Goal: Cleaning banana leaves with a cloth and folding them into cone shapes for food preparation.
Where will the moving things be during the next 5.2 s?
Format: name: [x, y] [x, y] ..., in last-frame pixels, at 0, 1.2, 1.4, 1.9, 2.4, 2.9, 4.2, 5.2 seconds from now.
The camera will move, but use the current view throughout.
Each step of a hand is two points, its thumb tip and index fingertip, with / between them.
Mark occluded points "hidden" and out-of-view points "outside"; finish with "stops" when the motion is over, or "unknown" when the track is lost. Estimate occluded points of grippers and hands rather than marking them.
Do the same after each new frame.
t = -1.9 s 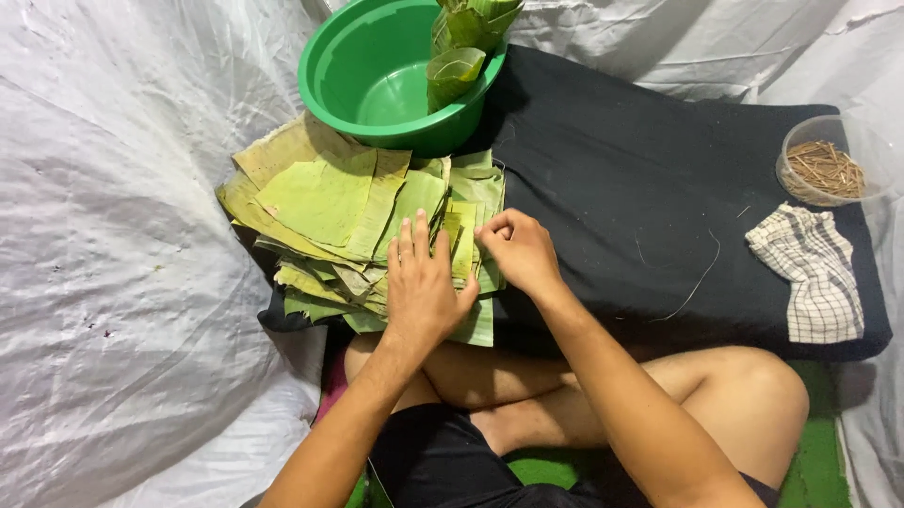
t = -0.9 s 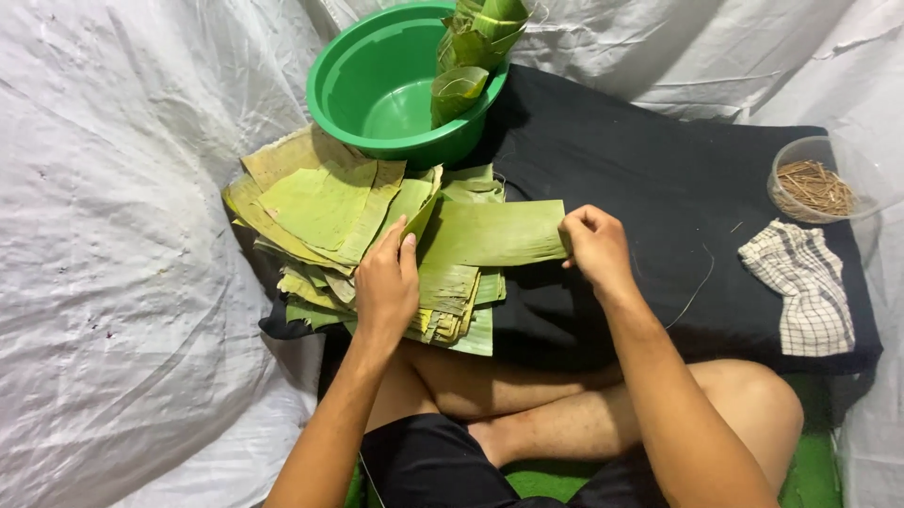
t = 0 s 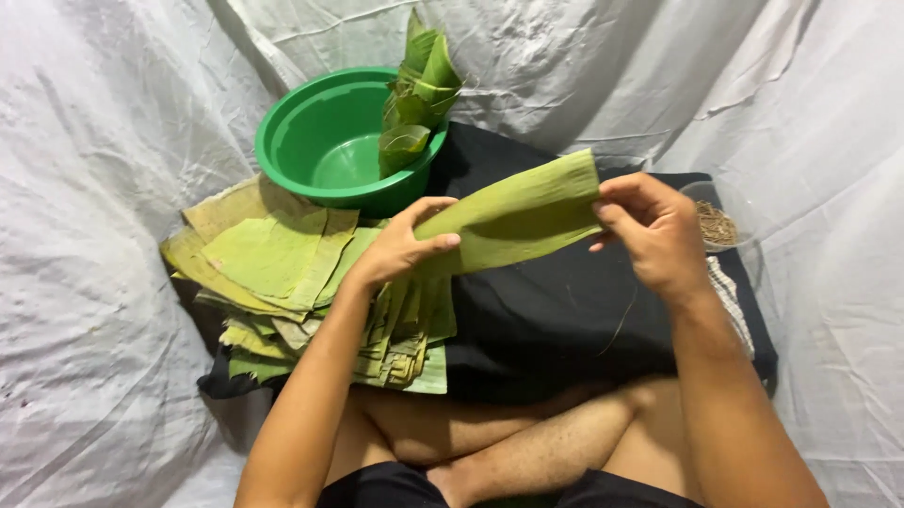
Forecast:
green banana leaf piece: [511, 216] [555, 269] [553, 270] [553, 273] [557, 273] [560, 275] [566, 274] [550, 276]
white checkered cloth: [729, 303] [729, 303] [729, 303] [729, 303] [729, 303] [689, 275] [517, 248] [611, 243]
left hand: [461, 246]/[455, 200] [487, 280]/[497, 240] [490, 279]/[496, 240] [491, 279]/[495, 244] [500, 284]/[498, 252] [495, 285]/[498, 254] [488, 278]/[490, 271] [484, 274]/[488, 267]
right hand: [602, 207]/[597, 192] [630, 282]/[612, 262] [624, 282]/[613, 266] [621, 280]/[615, 269] [617, 281]/[621, 274] [680, 290]/[684, 266] [509, 268]/[502, 249] [613, 268]/[606, 245]

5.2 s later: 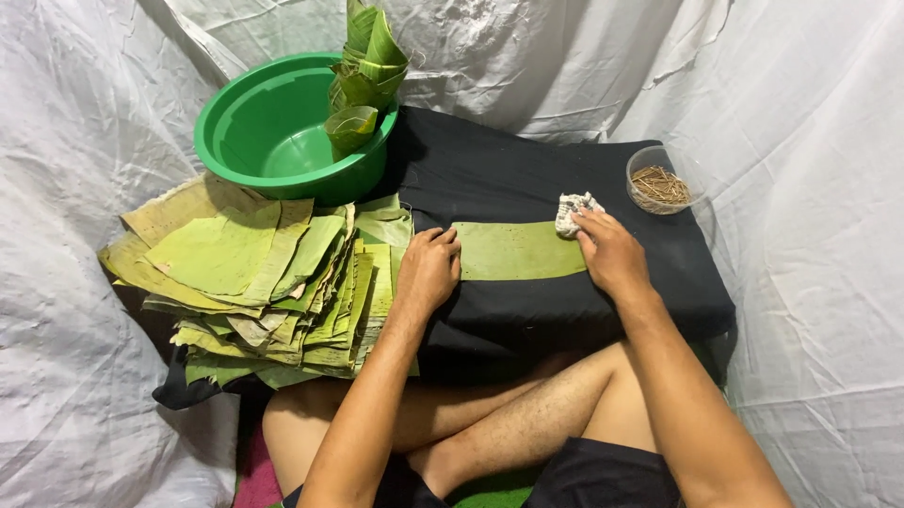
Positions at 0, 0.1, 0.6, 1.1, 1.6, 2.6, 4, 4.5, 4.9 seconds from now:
green banana leaf piece: [521, 251] [522, 251] [532, 249] [531, 247] [517, 251] [545, 235] [531, 245] stops
white checkered cloth: [578, 216] [586, 212] [466, 235] [478, 235] [560, 225] [498, 211] [610, 230] [486, 241] [470, 258]
left hand: [456, 254]/[460, 247] [454, 255]/[459, 248] [457, 259]/[451, 256] [457, 258]/[460, 251] [456, 258]/[457, 243] [471, 267]/[463, 236] [463, 268]/[464, 235] stops
right hand: [580, 239]/[573, 217] [590, 233]/[580, 215] [463, 258]/[460, 239] [476, 263]/[473, 244] [555, 253]/[552, 230] [511, 247]/[490, 217] [622, 260]/[606, 237] [511, 283]/[483, 251] [494, 296]/[470, 262]

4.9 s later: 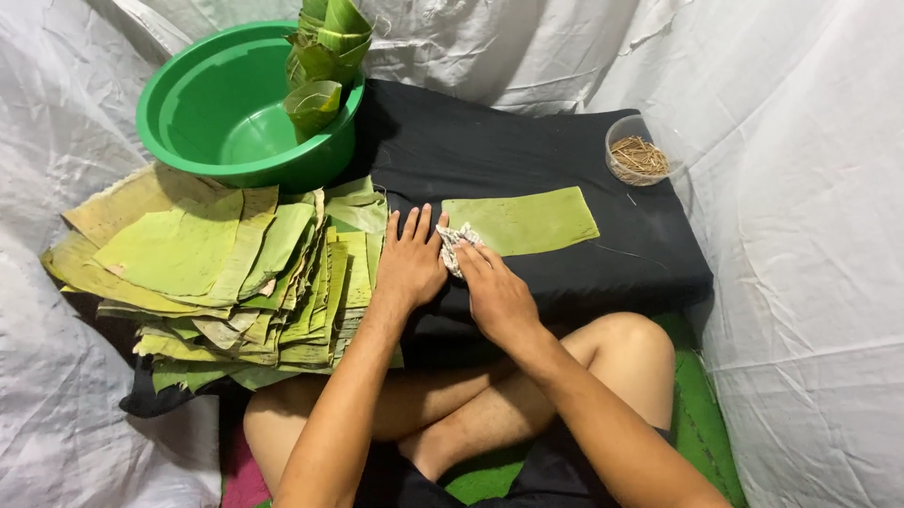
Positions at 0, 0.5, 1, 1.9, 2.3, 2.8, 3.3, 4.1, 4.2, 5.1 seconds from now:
white checkered cloth: [458, 247] [528, 245] [631, 228] [699, 240] [699, 240] [699, 240] [699, 240] [653, 223] [653, 223] [470, 228]
left hand: [443, 252]/[443, 217] [451, 255]/[446, 219] [453, 253]/[448, 217] [446, 223]/[438, 206] [457, 223]/[447, 213] [447, 202]/[451, 192] [447, 262]/[450, 253] [446, 264]/[440, 228] [445, 265]/[438, 229] [445, 262]/[436, 239]
right hand: [481, 283]/[455, 248] [543, 282]/[517, 249] [629, 257]/[613, 222] [606, 210]/[603, 204] [575, 212]/[581, 204] [586, 190]/[582, 176] [603, 237]/[596, 228] [634, 249]/[634, 219] [643, 245]/[641, 224] [451, 245]/[446, 221]

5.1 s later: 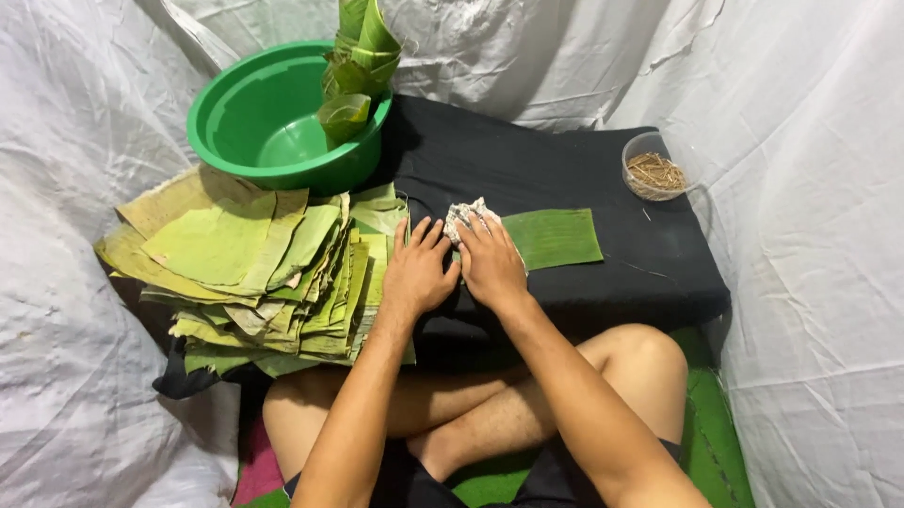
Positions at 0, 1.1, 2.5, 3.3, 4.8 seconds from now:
white checkered cloth: [475, 226] [528, 214] [457, 231] [569, 221] [468, 250]
right hand: [462, 247]/[458, 225] [526, 236]/[518, 218] [464, 267]/[453, 237] [577, 256]/[565, 230] [482, 283]/[471, 261]

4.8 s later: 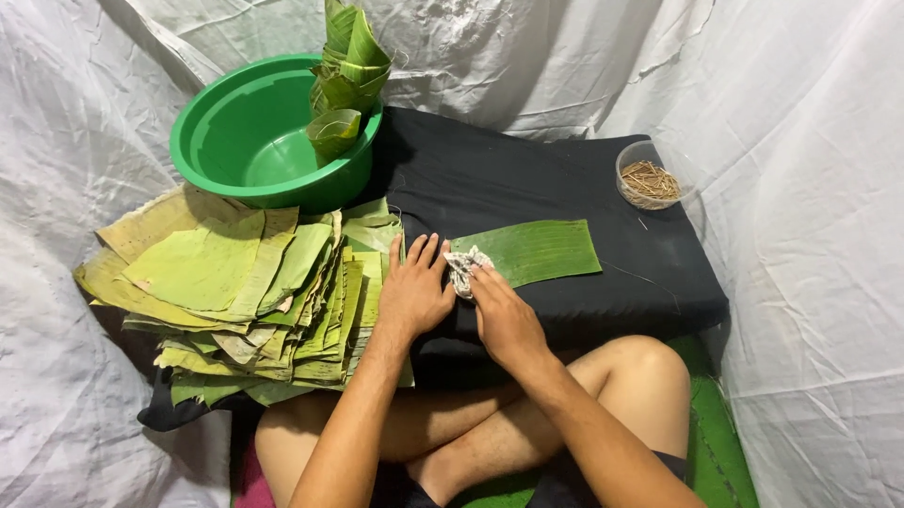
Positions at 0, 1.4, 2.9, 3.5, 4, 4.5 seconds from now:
green banana leaf piece: [524, 253] [525, 254] [528, 252] [522, 228] [508, 259] [514, 267]
white checkered cloth: [468, 270] [654, 236] [677, 273] stops
left hand: [449, 285]/[445, 247] [455, 286]/[447, 247] [506, 304]/[500, 236] [493, 238]/[503, 189] [472, 234]/[483, 220] [480, 251]/[487, 225]
right hand: [481, 300]/[469, 278] [652, 267]/[646, 241] [577, 248]/[578, 252] [544, 207]/[548, 196] [530, 232]/[529, 216] [532, 257]/[525, 236]

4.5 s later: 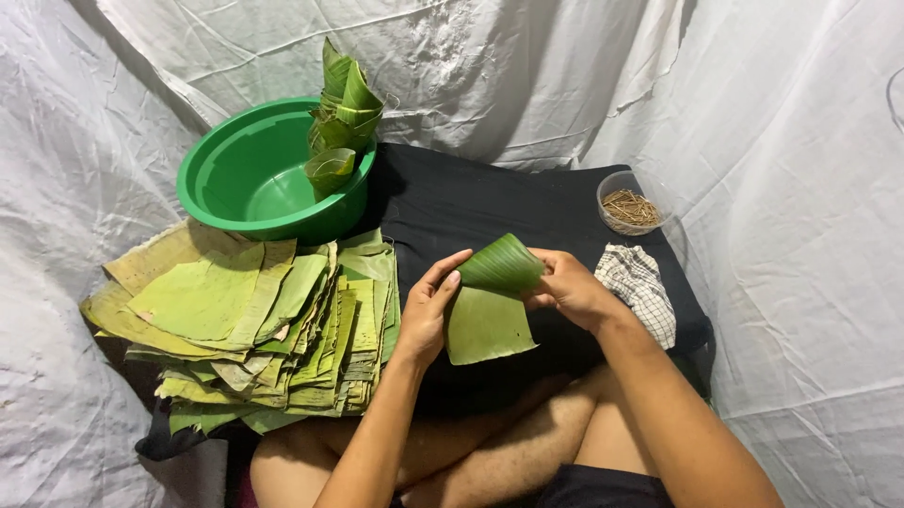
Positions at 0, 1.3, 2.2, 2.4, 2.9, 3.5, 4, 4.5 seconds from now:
green banana leaf piece: [494, 289] [502, 277] [498, 257] [489, 264] [492, 269] [481, 268] [480, 261] [484, 284]
left hand: [460, 274]/[467, 250] [469, 292]/[468, 271] [483, 280]/[484, 273] [506, 295]/[498, 277] [510, 302]/[496, 285] [481, 273]/[491, 298] [487, 270]/[488, 277] [482, 298]/[470, 279]
right hand: [511, 280]/[505, 259] [521, 255]/[512, 226] [504, 272]/[515, 247] [496, 283]/[504, 263] [498, 254]/[496, 251] [490, 259]/[491, 266] [484, 278]/[480, 271] [498, 288]/[481, 279]

